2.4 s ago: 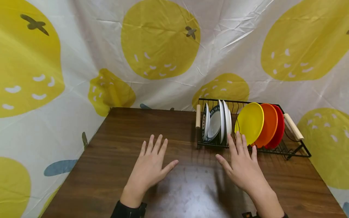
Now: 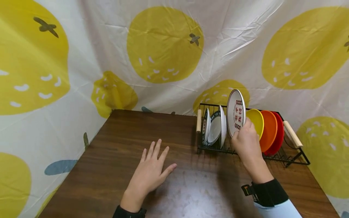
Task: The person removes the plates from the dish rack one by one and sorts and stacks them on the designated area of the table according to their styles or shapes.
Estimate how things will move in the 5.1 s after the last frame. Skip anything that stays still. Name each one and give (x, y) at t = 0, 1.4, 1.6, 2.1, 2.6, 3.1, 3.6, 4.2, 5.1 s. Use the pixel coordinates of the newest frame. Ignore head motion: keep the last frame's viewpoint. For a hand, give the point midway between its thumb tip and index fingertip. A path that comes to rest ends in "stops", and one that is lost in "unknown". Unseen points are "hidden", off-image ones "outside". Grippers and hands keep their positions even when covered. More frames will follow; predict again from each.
white plate with red Chinese characters: (236, 113) (206, 132) (203, 136) (202, 139) (203, 139) (204, 141) (203, 139) (189, 122) (131, 120)
left hand: (170, 152) (178, 140) (178, 142) (178, 147) (181, 148) (182, 149) (180, 146) (168, 131) (124, 130)
right hand: (235, 123) (210, 143) (208, 146) (209, 146) (211, 147) (212, 147) (210, 147) (215, 144) (217, 145)

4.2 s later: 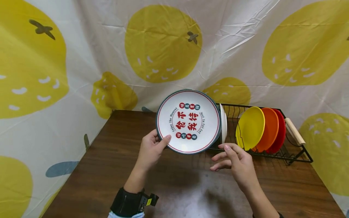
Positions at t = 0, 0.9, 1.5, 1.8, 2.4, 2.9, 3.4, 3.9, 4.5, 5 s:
white plate with red Chinese characters: (189, 122) (131, 121) (123, 131) (123, 134) (125, 134) stops
left hand: (167, 131) (124, 130) (118, 138) (118, 141) (120, 139) (119, 142) (121, 144) (118, 137) (131, 129) (144, 134)
right hand: (215, 143) (217, 144) (219, 145) (219, 146) (219, 146) (218, 146) (215, 145) (215, 143) (216, 141) (220, 138)

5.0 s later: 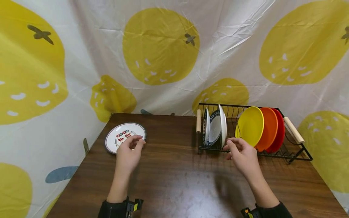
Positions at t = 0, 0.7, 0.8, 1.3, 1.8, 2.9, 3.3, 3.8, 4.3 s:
white plate with red Chinese characters: (223, 125) (223, 125) (223, 125) (223, 124) (223, 124) (230, 121) (235, 113) (246, 94) (236, 101)
left hand: (143, 137) (151, 140) (151, 141) (152, 143) (153, 145) (151, 147) (152, 147) (153, 146) (155, 143)
right hand: (220, 138) (219, 132) (219, 132) (216, 132) (216, 132) (227, 125) (233, 118) (243, 109) (235, 118)

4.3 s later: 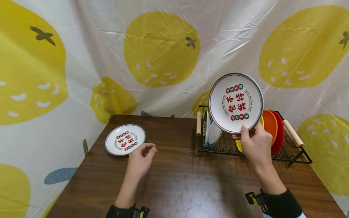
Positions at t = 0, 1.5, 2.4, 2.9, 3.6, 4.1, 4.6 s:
white plate with red Chinese characters: (236, 104) (200, 141) (199, 152) (201, 153) (200, 154) (199, 154) (196, 152)
left hand: (155, 145) (170, 139) (173, 147) (175, 149) (174, 149) (173, 149) (170, 147)
right hand: (235, 120) (209, 150) (213, 154) (217, 154) (216, 154) (214, 153) (212, 151)

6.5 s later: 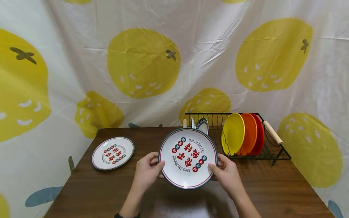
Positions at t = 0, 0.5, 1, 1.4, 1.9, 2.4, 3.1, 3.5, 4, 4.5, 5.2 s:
white plate with red Chinese characters: (188, 158) (169, 143) (124, 143) (114, 152) (112, 156) (111, 156) (112, 153) stops
white plate with dark teal lettered rim: (201, 133) (201, 133) (201, 133) (201, 133) (201, 133) (201, 133) (201, 133) (201, 133) (201, 133) (200, 134) (205, 126)
left hand: (163, 155) (146, 148) (113, 153) (107, 160) (105, 162) (105, 164) (106, 160) (113, 159) (141, 157) stops
right hand: (204, 155) (201, 153) (203, 155) (203, 156) (203, 157) (202, 158) (202, 157) (206, 147) (203, 136) (199, 140) (209, 130)

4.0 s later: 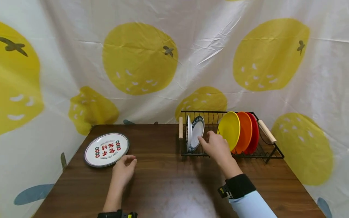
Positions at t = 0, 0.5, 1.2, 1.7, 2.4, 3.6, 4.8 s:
white plate with dark teal lettered rim: (197, 133) (197, 132) (202, 125) (211, 120) (204, 135) (182, 155) (182, 157)
left hand: (136, 154) (136, 153) (137, 153) (139, 151) (150, 152) (160, 148) (161, 151)
right hand: (199, 135) (195, 138) (205, 128) (217, 131) (211, 145) (194, 158) (194, 159)

